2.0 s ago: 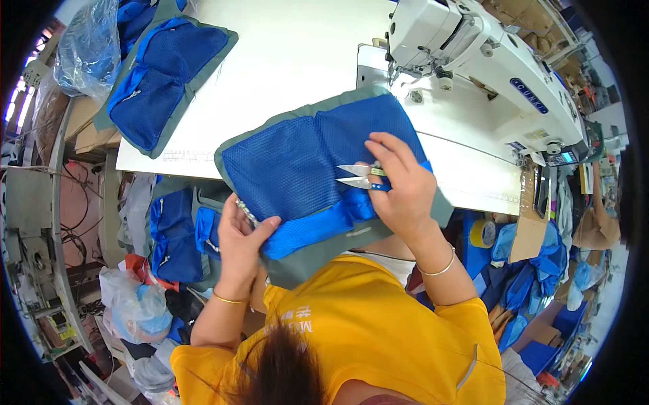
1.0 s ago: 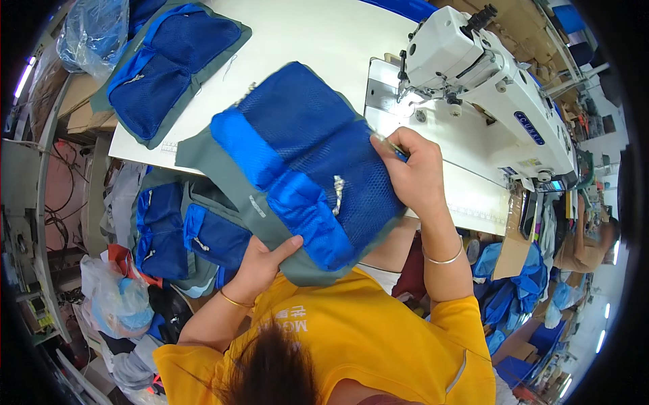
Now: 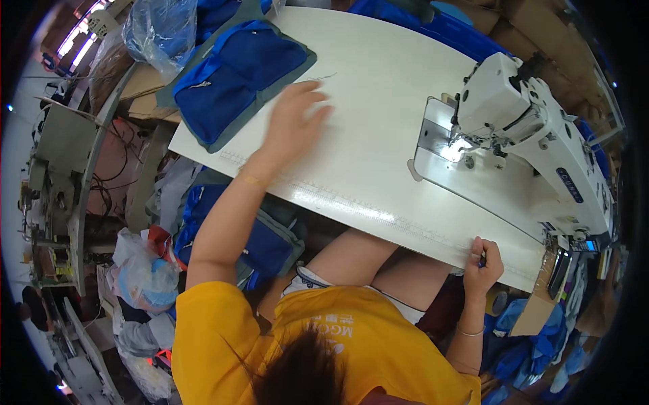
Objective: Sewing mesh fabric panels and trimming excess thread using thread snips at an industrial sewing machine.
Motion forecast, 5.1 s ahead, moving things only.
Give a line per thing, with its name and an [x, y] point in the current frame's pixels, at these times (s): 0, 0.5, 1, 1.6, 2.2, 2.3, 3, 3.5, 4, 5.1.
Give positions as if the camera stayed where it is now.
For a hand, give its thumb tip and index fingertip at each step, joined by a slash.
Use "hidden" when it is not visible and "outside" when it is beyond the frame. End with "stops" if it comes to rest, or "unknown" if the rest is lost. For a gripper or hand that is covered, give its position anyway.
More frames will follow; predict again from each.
metal thread snips: [482, 259] [486, 256] [483, 257] [483, 253] [403, 253] [412, 248] [417, 259] [460, 237] [485, 249] [411, 312]
blue mesh and gray fabric panel: [270, 246] [270, 246] [263, 246] [171, 249] [332, 200] [353, 204] [387, 196] [416, 228] [383, 213] [352, 276]
left hand: [325, 109]/[323, 98] [205, 202]/[212, 213] [237, 232]/[231, 225] [120, 225]/[121, 222] [237, 140]/[244, 138] [250, 134]/[256, 133] [257, 134]/[263, 134] [279, 164]/[282, 164] [387, 331]/[401, 289] [360, 311]/[366, 279]
right hand: [477, 240]/[479, 245] [481, 242]/[483, 239] [476, 240]/[479, 240] [474, 238]/[478, 236] [376, 257]/[382, 236] [387, 251]/[390, 252] [401, 257]/[397, 262] [439, 230]/[432, 230] [458, 232]/[458, 228] [401, 319]/[428, 292]

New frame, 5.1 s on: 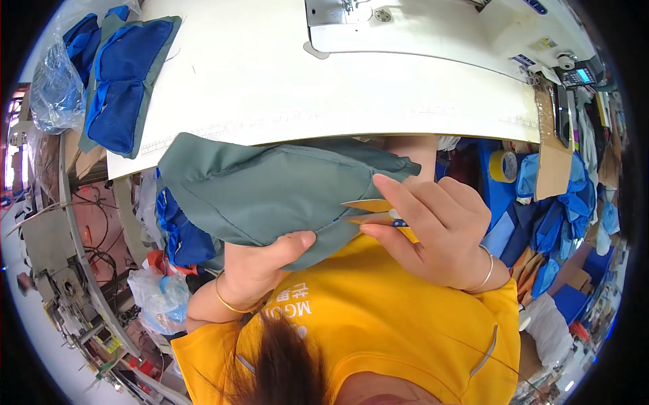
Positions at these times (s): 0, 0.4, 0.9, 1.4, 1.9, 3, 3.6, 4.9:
metal thread snips: [377, 213] [372, 218] [374, 217] [378, 214] [378, 205] [380, 189] [384, 190] [388, 190]
blue mesh and gray fabric panel: [284, 197] [284, 194] [285, 187] [290, 182] [292, 179] [292, 163] [293, 167] [295, 168]
left hand: [309, 236]/[299, 193] [305, 234]/[295, 199] [340, 234]/[319, 178] [342, 229]/[321, 177] [343, 218]/[327, 177] [350, 198]/[340, 155] [349, 208]/[335, 151] [346, 212]/[339, 154]
right hand: [374, 226]/[383, 177] [370, 231]/[378, 184] [372, 230]/[382, 181] [386, 223]/[393, 187] [385, 218]/[392, 171] [385, 191]/[397, 164] [389, 200]/[397, 163] [393, 198]/[407, 163]

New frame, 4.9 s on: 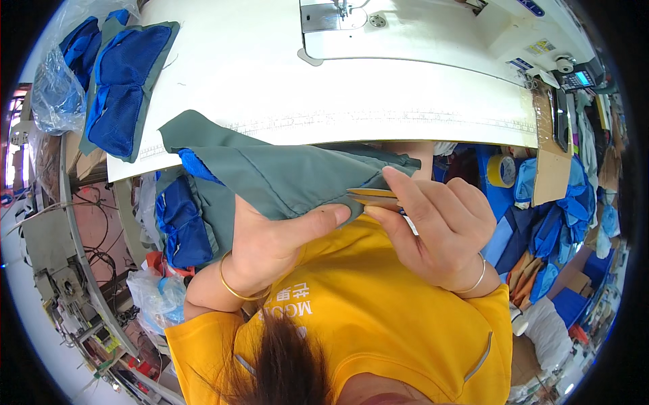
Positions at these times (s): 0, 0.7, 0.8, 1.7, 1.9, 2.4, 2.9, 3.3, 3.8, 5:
metal thread snips: [377, 198] [374, 192] [376, 191] [383, 191] [384, 191] [393, 184] [383, 195] [377, 191] [394, 223] [404, 120]
blue mesh and gray fabric panel: [286, 176] [285, 172] [284, 167] [285, 167] [286, 167] [287, 163] [288, 169] [286, 169] [281, 131] [340, 168]
left hand: [336, 219]/[330, 162] [336, 214]/[328, 158] [345, 208]/[335, 165] [342, 210]/[337, 164] [343, 216]/[337, 159] [348, 211]/[343, 166] [354, 207]/[348, 172] [355, 208]/[350, 176] [332, 206]/[329, 161] [326, 142]/[315, 125]
right hand: [384, 206]/[396, 172] [379, 202]/[385, 165] [378, 197]/[387, 162] [383, 201]/[397, 166] [386, 202]/[400, 167] [371, 200]/[388, 167] [383, 205]/[397, 170] [379, 202]/[390, 163] [365, 207]/[358, 184] [368, 130]/[366, 142]

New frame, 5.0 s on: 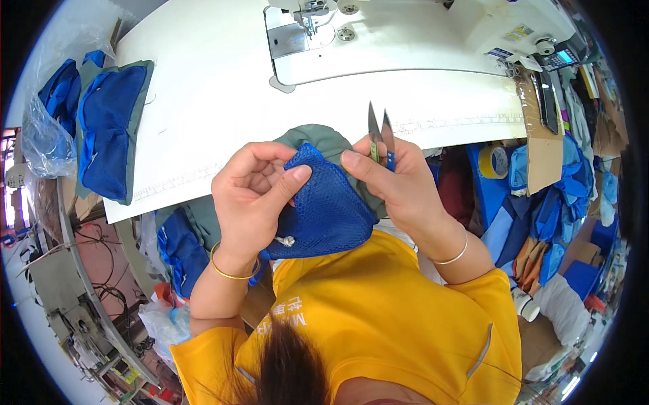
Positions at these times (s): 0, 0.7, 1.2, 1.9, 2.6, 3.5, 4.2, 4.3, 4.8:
metal thread snips: [381, 140] [353, 183] [347, 175] [352, 170] [344, 238] [356, 201] [298, 308] [300, 308] [317, 234]
blue mesh and gray fabric panel: [322, 197] [324, 224] [323, 223] [326, 227] [316, 210] [310, 221] [308, 216] [305, 218] [284, 237]
left hand: [306, 173]/[293, 157] [296, 215]/[308, 196] [299, 199]/[310, 185] [303, 197]/[307, 182] [288, 227]/[291, 236] [293, 221]/[300, 222] [280, 249]/[295, 248] [281, 251]/[293, 248] [281, 263]/[285, 255]
right hand: [345, 156]/[346, 167] [326, 191]/[340, 195] [320, 183]/[325, 192] [321, 179]/[327, 186] [313, 237]/[319, 231] [323, 212]/[331, 218] [315, 277]/[298, 261] [305, 272]/[293, 261] [321, 248]/[321, 214]

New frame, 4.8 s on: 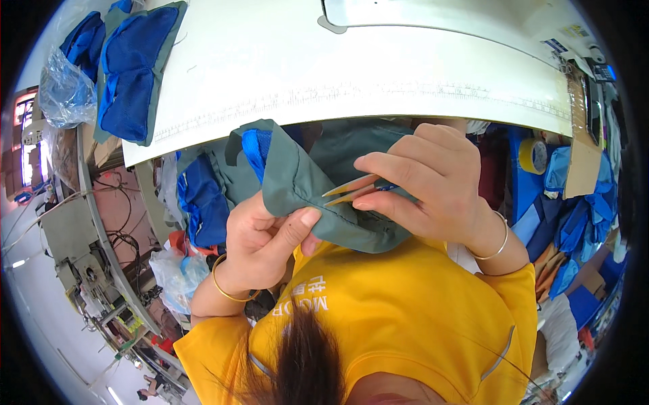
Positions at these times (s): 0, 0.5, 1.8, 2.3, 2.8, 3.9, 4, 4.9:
metal thread snips: [359, 188] [375, 174] [377, 182] [373, 180] [370, 175] [382, 174] [382, 174] [433, 154]
blue mesh and gray fabric panel: [319, 187] [315, 175] [319, 162] [320, 159] [320, 162] [322, 159] [322, 159] [351, 149]
left hand: [311, 217]/[318, 208] [318, 202]/[326, 191] [334, 191]/[340, 173] [334, 193]/[346, 166] [340, 187]/[351, 171] unknown
right hand: [361, 205]/[368, 164] [368, 196]/[385, 154] [372, 209]/[395, 166] [368, 199]/[397, 161] [373, 195]/[394, 161] [385, 195]/[400, 161] [386, 194]/[399, 162] [396, 156]/[409, 151]

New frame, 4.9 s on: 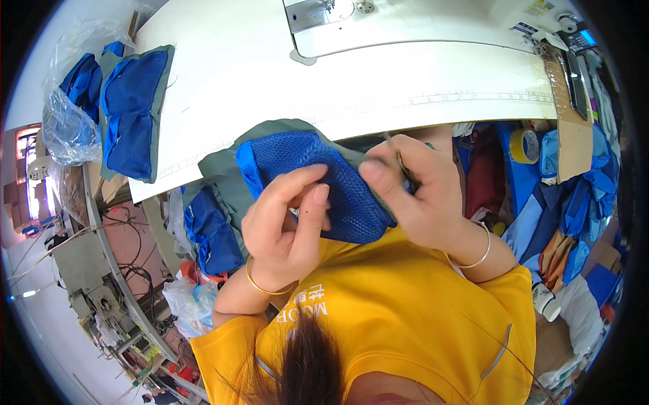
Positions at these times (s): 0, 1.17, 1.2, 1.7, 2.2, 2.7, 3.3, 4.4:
metal thread snips: [401, 165] [388, 162] [389, 161] [387, 156] [397, 121] [392, 129] [384, 169] [396, 170]
blue mesh and gray fabric panel: [324, 172] [357, 199] [359, 199] [360, 190] [352, 179] [324, 171] [338, 187] [348, 187]
left hand: [317, 190]/[318, 170] [326, 203]/[336, 179] [329, 206]/[337, 183] [326, 191]/[338, 172] [326, 190]/[327, 180] [270, 135]/[270, 129] [309, 189]/[312, 177] [330, 200]/[338, 185]
right hand: [366, 173]/[378, 166] [357, 176]/[370, 176] [357, 177]/[370, 177] [365, 172]/[379, 173] [371, 139]/[383, 150] [373, 150]/[377, 151] [382, 196]/[391, 153] [371, 189]/[387, 179]

